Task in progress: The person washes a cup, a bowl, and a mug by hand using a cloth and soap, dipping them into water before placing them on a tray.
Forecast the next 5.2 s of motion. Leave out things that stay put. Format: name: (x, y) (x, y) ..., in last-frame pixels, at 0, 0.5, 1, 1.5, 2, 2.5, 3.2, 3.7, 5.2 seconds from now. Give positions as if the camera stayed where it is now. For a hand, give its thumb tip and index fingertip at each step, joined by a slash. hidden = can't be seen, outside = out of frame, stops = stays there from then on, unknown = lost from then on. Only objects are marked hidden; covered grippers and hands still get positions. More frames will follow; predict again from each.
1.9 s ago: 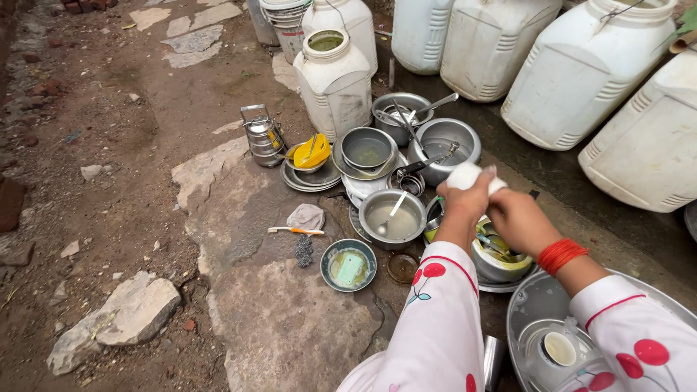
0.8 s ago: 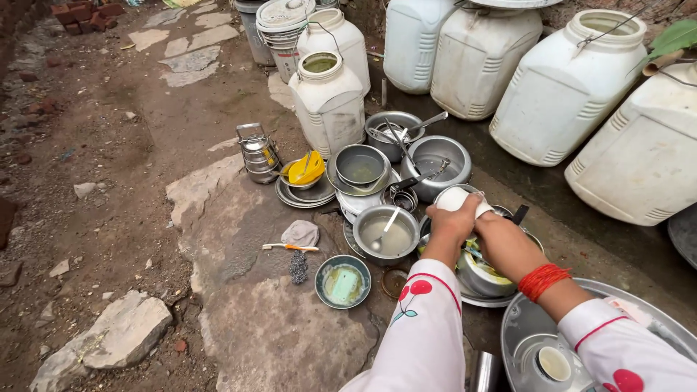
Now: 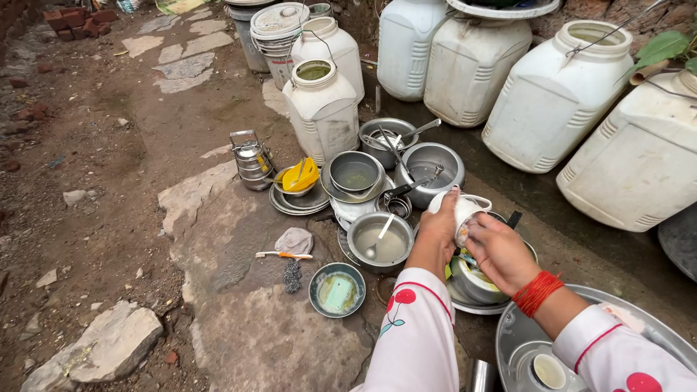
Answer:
white mug: (460, 211) (466, 207) (468, 210) (479, 205) (478, 203) (483, 203) (477, 208) (473, 209) (464, 215)
left hand: (457, 187)/(453, 206) (462, 186)/(464, 201) (469, 190)/(465, 207) (476, 186)/(476, 203) (477, 181)/(473, 196) (482, 179)/(483, 194) (481, 195)/(477, 203) (478, 195)/(469, 210) (465, 194)/(458, 210)
right hand: (469, 228)/(460, 223) (477, 224)/(466, 216) (479, 232)/(467, 222) (491, 226)/(480, 219) (492, 223)/(478, 212) (494, 222)/(483, 213) (494, 235)/(479, 225) (491, 239)/(475, 230) (488, 243)/(475, 229)

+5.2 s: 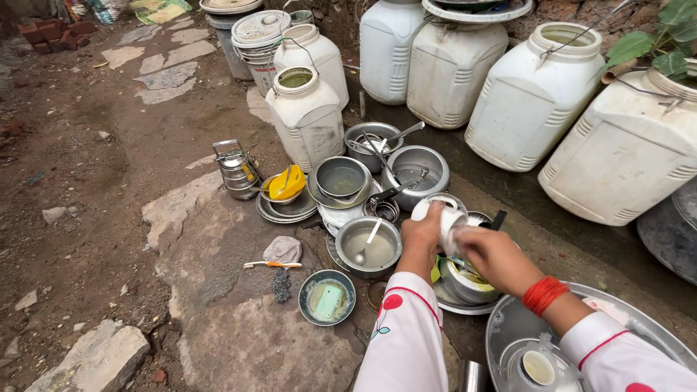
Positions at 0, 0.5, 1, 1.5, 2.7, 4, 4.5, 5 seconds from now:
white mug: (440, 220) (437, 222) (440, 215) (441, 216) (436, 214) (437, 212) (470, 210) (566, 264)
whitish scrubbing cloth: (456, 235) (450, 237) (454, 231) (452, 235) (452, 233) (452, 227) (497, 224) (606, 274)
left hand: (439, 200)/(435, 216) (435, 203)/(429, 222) (442, 194)/(438, 203) (440, 192)/(437, 208) (427, 186)/(425, 205) (429, 187)/(424, 207) (455, 188)/(442, 188) (552, 224)/(537, 254)
right hand: (463, 246)/(450, 233) (449, 252)/(445, 241) (458, 241)/(449, 233) (458, 247)/(445, 234) (459, 235)/(446, 226) (459, 226)/(447, 222) (494, 208)/(484, 208) (597, 255)/(587, 261)

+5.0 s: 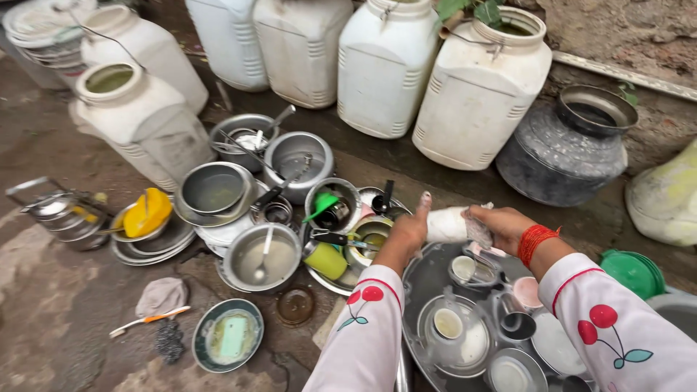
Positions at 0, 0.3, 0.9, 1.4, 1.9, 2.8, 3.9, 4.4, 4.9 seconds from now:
white mug: (446, 225) (460, 253) (444, 273) stops
whitish scrubbing cloth: (478, 225) (490, 249) (435, 204) (293, 212) (250, 297) (230, 316) (335, 177) (418, 202) (414, 212)
left hand: (426, 193)/(422, 222) (448, 216)/(440, 245) (419, 190)/(420, 199) (270, 204)/(279, 208) (232, 291)/(231, 290) (227, 325)/(208, 325) (315, 188)/(312, 184) (389, 220)/(387, 212) (405, 223)/(400, 219)
right hand: (468, 210)/(462, 217) (478, 239)/(479, 244) (431, 197)/(432, 200) (296, 209)/(299, 207) (254, 296)/(252, 290) (245, 317)/(235, 320) (336, 166)/(334, 168) (417, 200)/(420, 197) (419, 213)/(419, 207)

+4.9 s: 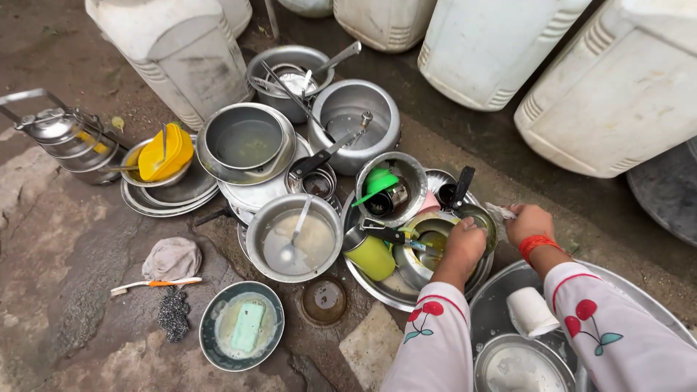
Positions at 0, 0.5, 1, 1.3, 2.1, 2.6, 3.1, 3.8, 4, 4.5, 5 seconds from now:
whitish scrubbing cloth: (499, 215) (495, 228) (497, 226) (507, 201) (420, 176) (365, 274) (378, 250) (432, 252) (451, 257) (464, 237) (519, 207)
shallow steel bowl: (479, 225) (478, 223) (481, 227) (500, 225) (369, 207) (356, 240) (376, 238) (435, 330) (421, 303) (457, 294) (481, 258)
left hand: (484, 229)/(473, 219) (470, 225)/(460, 216) (460, 217)/(449, 209) (456, 203)/(444, 196) (323, 211)/(322, 202) (335, 243)/(310, 219) (348, 253)/(322, 217) (393, 297)/(384, 232) (378, 294)/(363, 221) (400, 291)/(383, 214) (415, 269)/(407, 236)
right hand: (506, 218)/(507, 209) (492, 226)/(503, 219) (494, 224)/(508, 218) (503, 207)/(512, 197) (440, 163)/(450, 145) (393, 320)/(375, 299) (390, 298)/(381, 265) (436, 263)/(437, 217) (460, 244)/(484, 214) (465, 234)/(475, 217) (521, 210)/(552, 178)

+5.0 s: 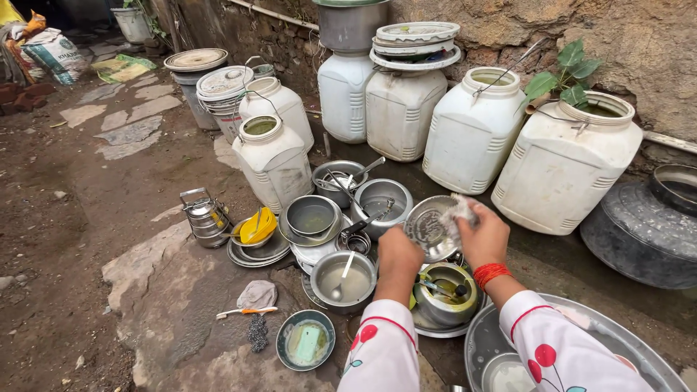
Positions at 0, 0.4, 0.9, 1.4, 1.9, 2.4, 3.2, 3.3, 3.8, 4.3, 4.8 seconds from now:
whitish scrubbing cloth: (457, 218) (430, 230) (421, 234) (413, 228) (427, 226) (438, 225) (429, 228) (431, 229) (423, 227) (408, 278) (411, 257)
shallow steel bowl: (435, 228) (413, 229) (409, 221) (409, 215) (414, 218) (422, 217) (434, 225) (433, 225) (427, 226) (401, 244) (399, 240)
left hand: (413, 242)/(410, 231) (404, 250)/(401, 243) (389, 241)/(378, 222) (390, 233)/(382, 218) (398, 228)/(388, 211) (401, 223)/(395, 211) (412, 234)/(404, 221) (412, 232)/(405, 221) (405, 234)/(399, 222) (388, 251)/(379, 236) (377, 245)/(373, 229)
right hand: (457, 218)/(469, 205) (446, 246)/(434, 227) (421, 251)/(420, 241) (417, 249)/(416, 227) (438, 249)/(420, 230) (437, 248)/(429, 231) (429, 252)/(419, 232) (432, 250)/(424, 231) (428, 246)/(419, 229) (409, 284)/(398, 265) (423, 275)/(412, 262)

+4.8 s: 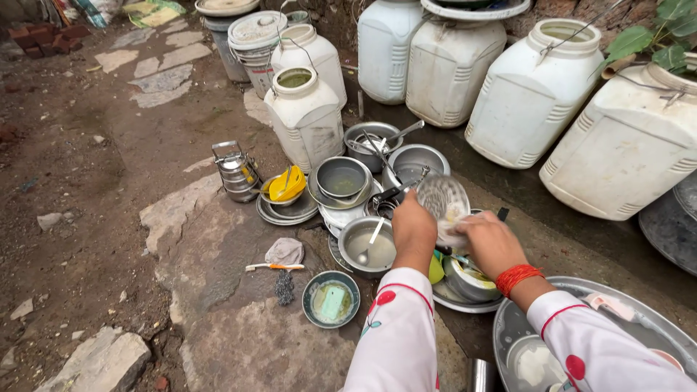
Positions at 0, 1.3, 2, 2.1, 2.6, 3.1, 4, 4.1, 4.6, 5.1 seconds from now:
whitish scrubbing cloth: (453, 226) (476, 222) (452, 199) (467, 200) (468, 205) (454, 197) (451, 191) (459, 195) (452, 202) (440, 204)
shallow steel bowl: (442, 207) (445, 220) (445, 221) (448, 211) (445, 203) (443, 207) (448, 214) (448, 220) (428, 202) (416, 193)
left hand: (417, 211)/(414, 194) (412, 200)/(410, 206) (433, 207)/(432, 205) (429, 202)/(429, 200) (427, 202)/(427, 197) (447, 211)/(442, 202) (432, 203)/(432, 196) (436, 208)/(437, 200) (415, 206)/(416, 202) (402, 202)/(402, 194)
right hand: (465, 246)/(453, 232) (483, 230)/(470, 217) (462, 219)/(455, 202) (471, 217)/(471, 208) (470, 218)/(470, 205) (466, 207)/(470, 194) (452, 209)/(464, 190) (468, 202)/(477, 190) (457, 211)/(462, 199) (446, 222)/(444, 207)

